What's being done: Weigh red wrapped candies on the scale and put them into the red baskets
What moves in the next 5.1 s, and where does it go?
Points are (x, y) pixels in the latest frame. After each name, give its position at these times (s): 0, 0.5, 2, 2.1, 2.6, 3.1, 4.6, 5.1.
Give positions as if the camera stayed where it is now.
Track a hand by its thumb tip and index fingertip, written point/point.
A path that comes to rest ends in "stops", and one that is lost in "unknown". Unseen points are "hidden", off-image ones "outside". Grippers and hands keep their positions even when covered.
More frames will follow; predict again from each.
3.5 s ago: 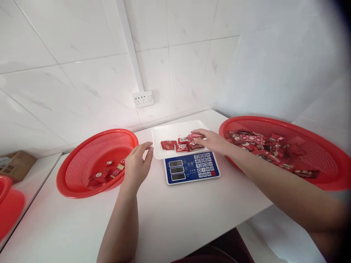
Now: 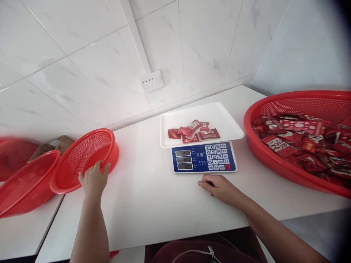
red plastic basket: (85, 159) (118, 142) (118, 143) (118, 143) (118, 143) (118, 143) (101, 145) (68, 155)
red and white wrapped candy: (190, 138) (190, 138) (190, 138) (190, 138) (186, 130) hidden hidden hidden
left hand: (108, 164)/(100, 162) (146, 151)/(141, 143) (170, 132)/(168, 126) (190, 138)/(188, 126) (188, 134)/(190, 130) (165, 125)/(164, 121) (100, 167)/(102, 169) unknown
right hand: (198, 182)/(211, 189) (198, 182)/(210, 189) (199, 182)/(208, 189) (199, 182)/(208, 189) (199, 183)/(208, 190) (199, 184)/(207, 191) (201, 184)/(203, 189) (206, 186)/(205, 187)

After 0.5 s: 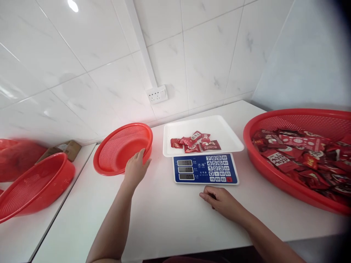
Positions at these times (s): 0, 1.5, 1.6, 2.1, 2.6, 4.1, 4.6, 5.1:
red plastic basket: (123, 148) (124, 149) (124, 149) (124, 149) (124, 149) (108, 150) (79, 157) (79, 157)
red and white wrapped candy: (191, 148) (191, 148) (191, 148) (188, 139) hidden hidden hidden hidden
left hand: (149, 158)/(144, 150) (173, 141)/(171, 136) (192, 148)/(190, 137) (190, 144)/(192, 140) (168, 134)/(167, 130) (104, 171)/(106, 173) unknown
right hand: (199, 193)/(211, 201) (200, 193)/(209, 201) (200, 193)/(209, 201) (200, 194)/(209, 202) (200, 194)/(208, 202) (202, 195)/(204, 200) (207, 197)/(206, 198) (329, 184)/(314, 163)

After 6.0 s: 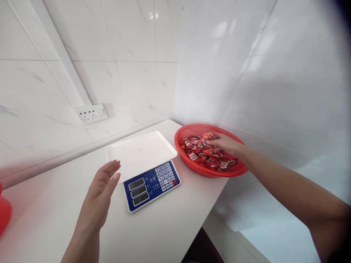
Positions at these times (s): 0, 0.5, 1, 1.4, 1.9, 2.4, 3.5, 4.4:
handful of red wrapped candies: (213, 139) (203, 143) (138, 178) (106, 178) (114, 181) (133, 190) (127, 186) (125, 184)
red and black wrapped candy: hidden hidden hidden (143, 155) (152, 158) stops
orange-red wrapped candy: hidden hidden (134, 170) (100, 166) (113, 169) (131, 177) (144, 164) (144, 164)
left hand: (118, 172)/(116, 162) (141, 179)/(142, 168) (136, 173)/(138, 166) (106, 169)/(105, 167) (116, 172)/(119, 166) (136, 178)/(138, 171) (129, 175)/(133, 169) (130, 174)/(132, 168)
right hand: (205, 143)/(203, 137) (192, 143)/(191, 141) (131, 177)/(131, 167) (130, 161)/(136, 154) (137, 158)/(136, 147) (138, 174)/(134, 170) unknown

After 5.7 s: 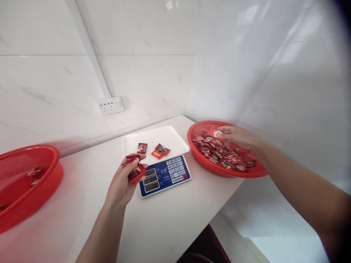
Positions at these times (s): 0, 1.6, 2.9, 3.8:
red plastic basket: (26, 183) (26, 183) outside outside
red candy with round white logo: (218, 134) (151, 150) stops
right hand: (215, 136)/(212, 133) (172, 214)/(166, 212) (171, 213)/(164, 209) (170, 210)/(164, 205)

